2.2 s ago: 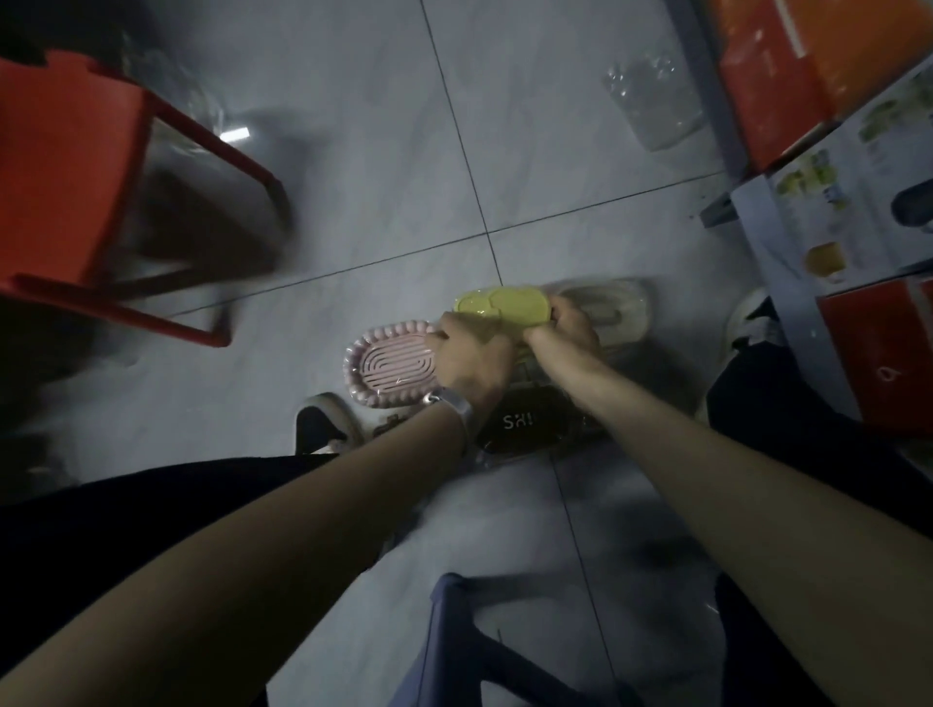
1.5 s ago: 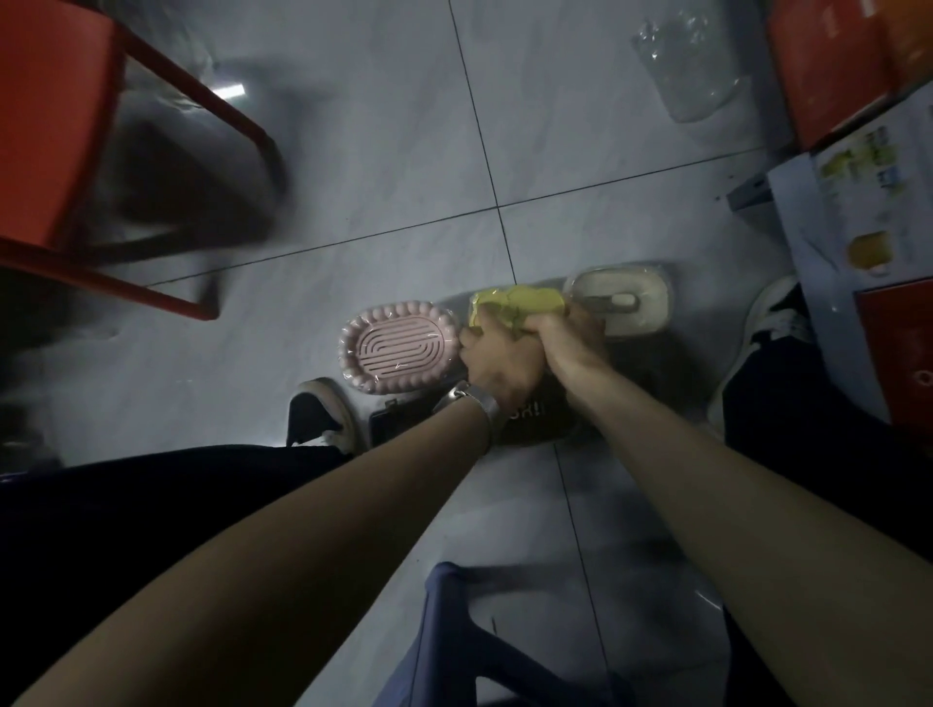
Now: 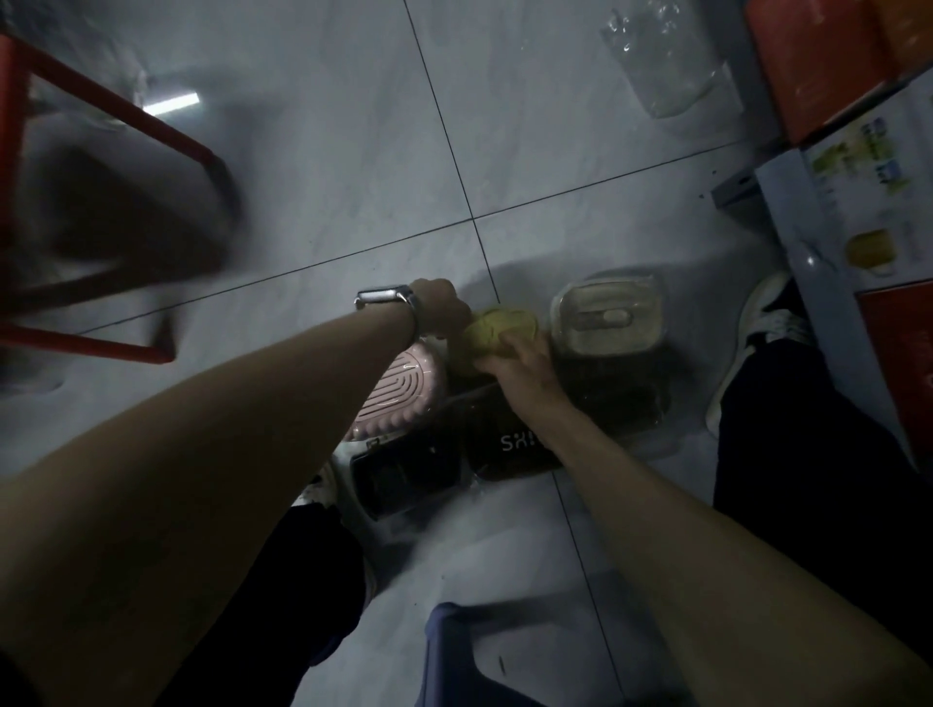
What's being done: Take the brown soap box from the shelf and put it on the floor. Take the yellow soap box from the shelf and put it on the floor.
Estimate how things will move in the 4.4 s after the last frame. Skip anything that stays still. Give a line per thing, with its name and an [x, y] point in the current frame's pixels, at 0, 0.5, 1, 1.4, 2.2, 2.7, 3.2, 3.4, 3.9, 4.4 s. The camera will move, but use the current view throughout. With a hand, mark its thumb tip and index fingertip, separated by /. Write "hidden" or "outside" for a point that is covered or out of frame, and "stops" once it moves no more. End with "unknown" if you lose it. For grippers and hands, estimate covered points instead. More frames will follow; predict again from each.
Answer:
right hand: [468, 358]/[493, 335] [480, 370]/[499, 339] [573, 361]/[563, 348] outside unknown

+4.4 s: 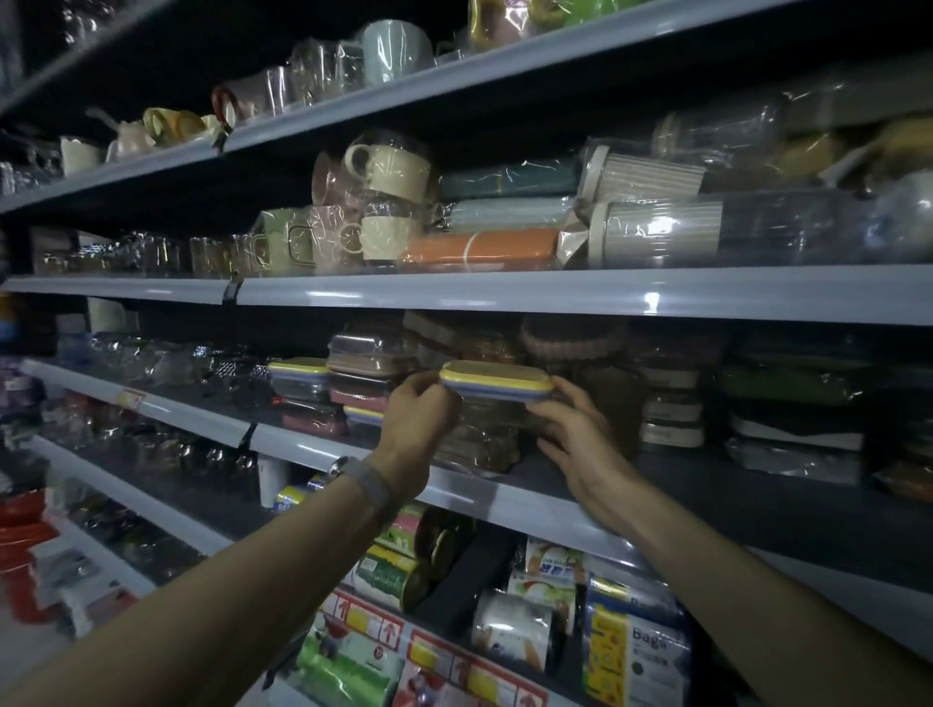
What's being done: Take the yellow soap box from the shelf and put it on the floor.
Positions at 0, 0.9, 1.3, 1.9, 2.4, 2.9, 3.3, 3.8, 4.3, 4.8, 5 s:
yellow-lidded soap box with sticker: [496, 392] [342, 590] outside outside outside outside outside outside outside stops
left hand: [451, 406]/[458, 384] [261, 669]/[285, 614] outside outside outside outside outside outside outside outside outside
right hand: [524, 409]/[536, 381] [408, 588]/[407, 559] outside outside outside outside outside outside outside outside outside

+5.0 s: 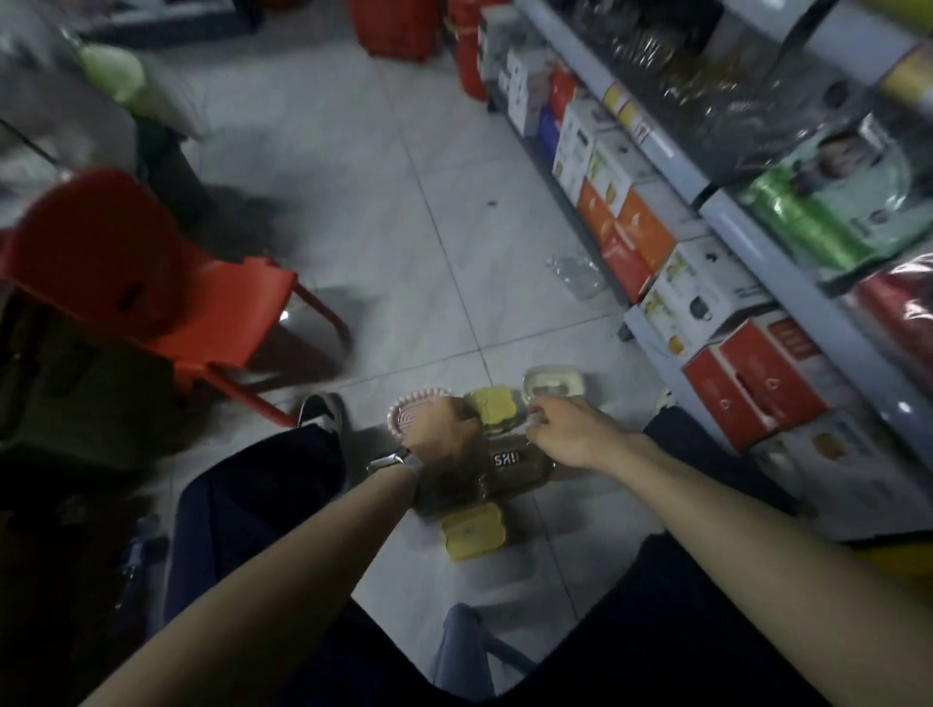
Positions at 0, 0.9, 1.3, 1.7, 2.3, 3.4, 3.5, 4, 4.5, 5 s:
translucent brown soap box: hidden hidden hidden hidden hidden hidden outside [868, 194] [608, 378] [582, 433]
left hand: [477, 426]/[482, 433] outside unknown
right hand: [530, 429]/[527, 412] outside unknown

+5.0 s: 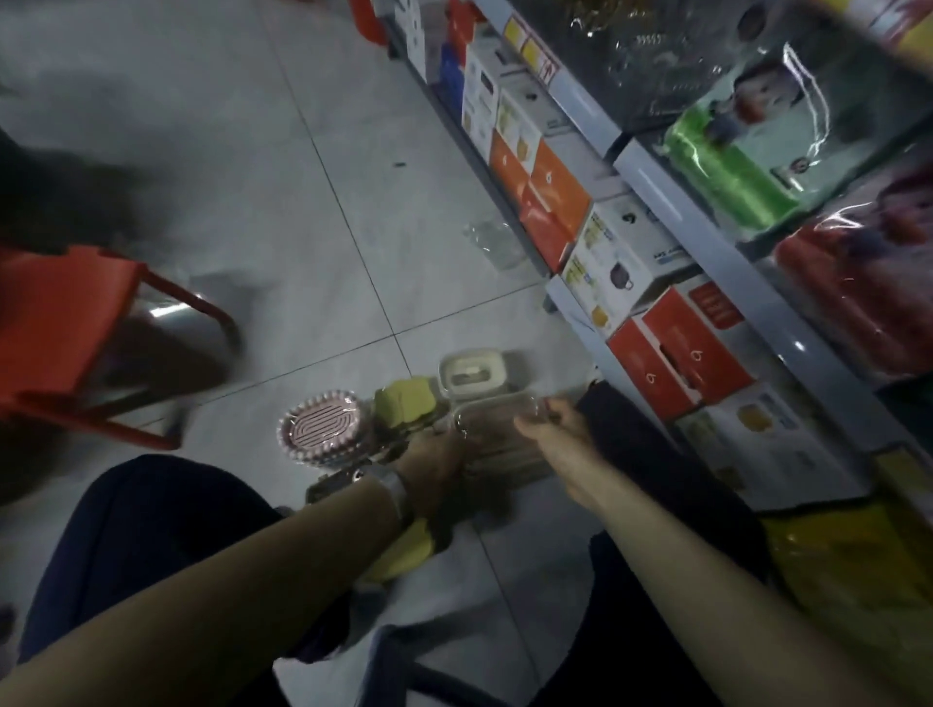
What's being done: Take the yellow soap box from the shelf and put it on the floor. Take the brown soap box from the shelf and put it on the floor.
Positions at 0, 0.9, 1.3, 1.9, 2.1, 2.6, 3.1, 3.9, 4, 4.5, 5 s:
left hand: [481, 431]/[485, 433] [494, 434]/[493, 443] [496, 445]/[496, 445] [486, 430]/[488, 441] [499, 424]/[498, 436] [493, 360]/[481, 338] [691, 93]/[653, 67] unknown
right hand: [515, 418]/[532, 401] [518, 429]/[531, 410] [516, 437]/[526, 413] [523, 433]/[535, 416] [526, 430]/[532, 420] [542, 395]/[553, 368] [788, 169]/[777, 142] unknown

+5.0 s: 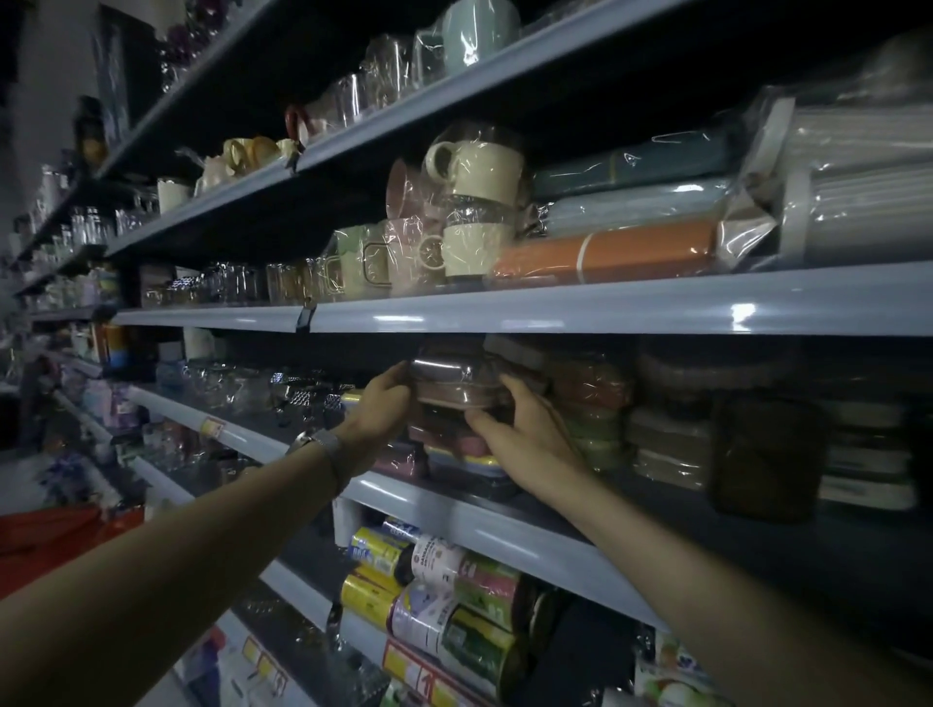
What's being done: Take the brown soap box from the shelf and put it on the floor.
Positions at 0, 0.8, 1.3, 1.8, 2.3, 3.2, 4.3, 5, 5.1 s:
translucent brown soap box: [456, 379] [411, 446] outside outside outside outside outside outside outside
left hand: [400, 407]/[433, 382] [332, 475]/[345, 440] outside outside outside outside outside outside outside
right hand: [473, 407]/[493, 368] [465, 443]/[474, 440] [343, 699]/[381, 668] outside outside outside outside outside outside

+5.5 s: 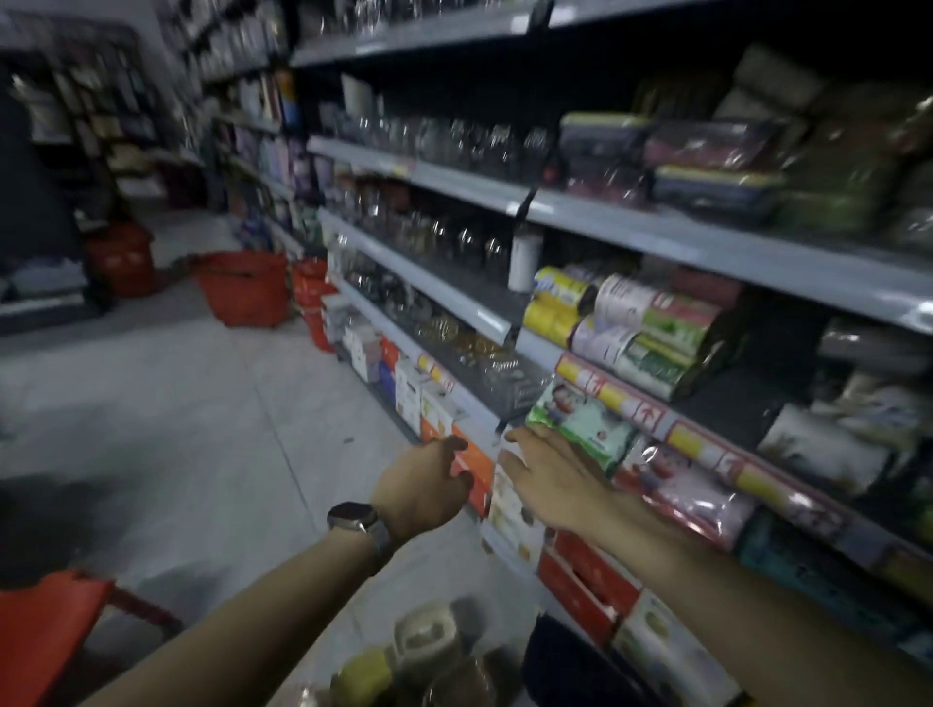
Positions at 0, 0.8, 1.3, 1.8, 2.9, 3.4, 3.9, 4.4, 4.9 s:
dark brown soap box: [709, 144] [709, 144] [714, 146] [720, 143] [606, 228] [462, 426] [399, 650] outside outside
left hand: [468, 469]/[467, 441] [642, 193]/[615, 135] [696, 125]/[666, 85] [707, 148]/[683, 116] [565, 226]/[582, 230] [416, 440]/[424, 436] [357, 688]/[365, 689] outside outside
right hand: [506, 447]/[509, 436] [748, 170]/[744, 157] [763, 157]/[812, 112] [764, 143]/[809, 103] [700, 193]/[688, 179] [514, 422]/[520, 397] [437, 644]/[439, 611] outside outside

